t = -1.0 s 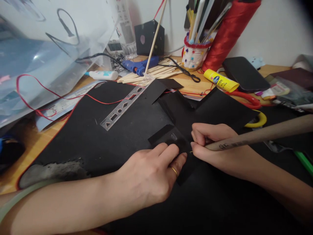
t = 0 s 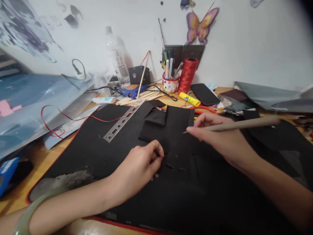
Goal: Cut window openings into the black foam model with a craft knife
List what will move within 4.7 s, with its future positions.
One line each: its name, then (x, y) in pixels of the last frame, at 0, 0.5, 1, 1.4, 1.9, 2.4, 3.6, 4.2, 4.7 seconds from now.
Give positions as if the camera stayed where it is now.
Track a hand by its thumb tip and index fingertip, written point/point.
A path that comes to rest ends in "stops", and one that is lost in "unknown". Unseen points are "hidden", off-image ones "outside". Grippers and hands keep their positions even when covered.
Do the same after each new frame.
beige-handled craft knife: (230, 126) (224, 148) (222, 147) (222, 147) (220, 146) (222, 147) (223, 146) (225, 146) (221, 144)
left hand: (160, 157)/(163, 159) (171, 162)/(184, 161) (171, 161)/(184, 160) (171, 162)/(184, 160) (173, 162)/(184, 159) (174, 164)/(183, 158) (176, 164)/(179, 160) (179, 164)/(178, 160) (170, 164)/(181, 160)
right hand: (189, 130)/(197, 131) (191, 149)/(202, 152) (189, 149)/(200, 154) (190, 149)/(202, 153) (188, 149)/(199, 154) (190, 151)/(200, 153) (194, 152)/(203, 153) (193, 151)/(203, 153) (189, 149)/(200, 152)

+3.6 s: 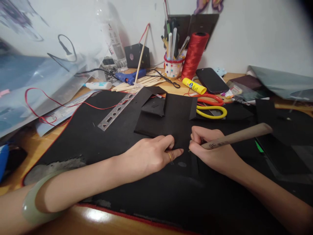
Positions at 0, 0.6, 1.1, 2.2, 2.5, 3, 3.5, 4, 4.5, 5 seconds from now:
beige-handled craft knife: (230, 138) (232, 139) (228, 136) (224, 134) (224, 134) (232, 132) (281, 145) (234, 203) (225, 165) (256, 132)
black cross-shaped foam model sheet: (177, 124) (177, 124) (177, 124) (177, 124) (177, 124) (177, 124) (177, 129) (168, 150) (158, 150) (175, 153)
left hand: (174, 156)/(179, 151) (177, 156)/(176, 152) (168, 155)/(181, 151) (169, 155)/(181, 149) (169, 154)/(182, 148) (169, 148)/(180, 143) (163, 114)/(159, 105) (144, 150)/(136, 147) (137, 162)/(126, 164) (171, 173)/(182, 172)
right hand: (195, 143)/(206, 146) (194, 142)/(206, 145) (190, 140)/(202, 144) (187, 140)/(199, 145) (185, 140)/(198, 145) (188, 133)/(203, 141) (205, 126)/(219, 133) (211, 179)/(217, 179) (199, 151)/(207, 147) (218, 111)/(210, 111)

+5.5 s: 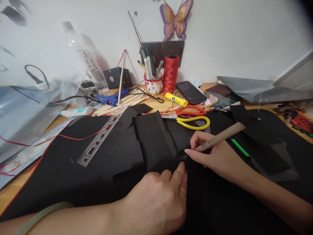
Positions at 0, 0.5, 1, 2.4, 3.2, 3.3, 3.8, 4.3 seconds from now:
beige-handled craft knife: (216, 139) (217, 141) (220, 143) (223, 147) (224, 148) (225, 149) (230, 151) (231, 151)

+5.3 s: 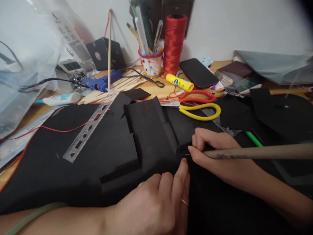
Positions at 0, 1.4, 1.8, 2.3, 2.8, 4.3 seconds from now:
beige-handled craft knife: (254, 153) (248, 138) (249, 135) (237, 138) (266, 157) (296, 141)
black cross-shaped foam model sheet: (160, 164) (160, 164) (160, 164) (160, 164) (160, 164) (159, 137)
left hand: (179, 199)/(188, 175) (182, 190)/(188, 173) (186, 164)/(184, 150) (190, 182)/(186, 173) (107, 105)/(111, 108) (142, 130)/(128, 138)
right hand: (193, 148)/(206, 153) (192, 144)/(210, 149) (195, 138)/(211, 144) (192, 139)/(202, 144) (210, 133)/(201, 138) (264, 105)/(225, 108)

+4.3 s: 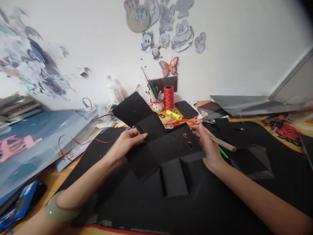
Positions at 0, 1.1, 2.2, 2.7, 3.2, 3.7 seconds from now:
beige-handled craft knife: (219, 142) (214, 140) (206, 151) (213, 144) (214, 144) (217, 143)
black cross-shaped foam model sheet: (159, 147) hidden (158, 130) (163, 130) (164, 132) (169, 140)
right hand: (200, 126)/(190, 128) (194, 127)/(184, 133) (182, 138)/(182, 133) (190, 133)/(188, 127) (190, 133)/(192, 127) (191, 134)/(195, 130)

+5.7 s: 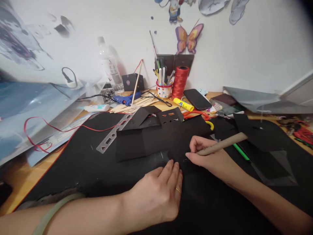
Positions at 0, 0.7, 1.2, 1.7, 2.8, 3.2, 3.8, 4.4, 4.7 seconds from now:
beige-handled craft knife: (218, 146) (212, 142) (217, 147) (214, 146) (217, 149) (225, 151) (221, 152) (218, 150) (217, 149)

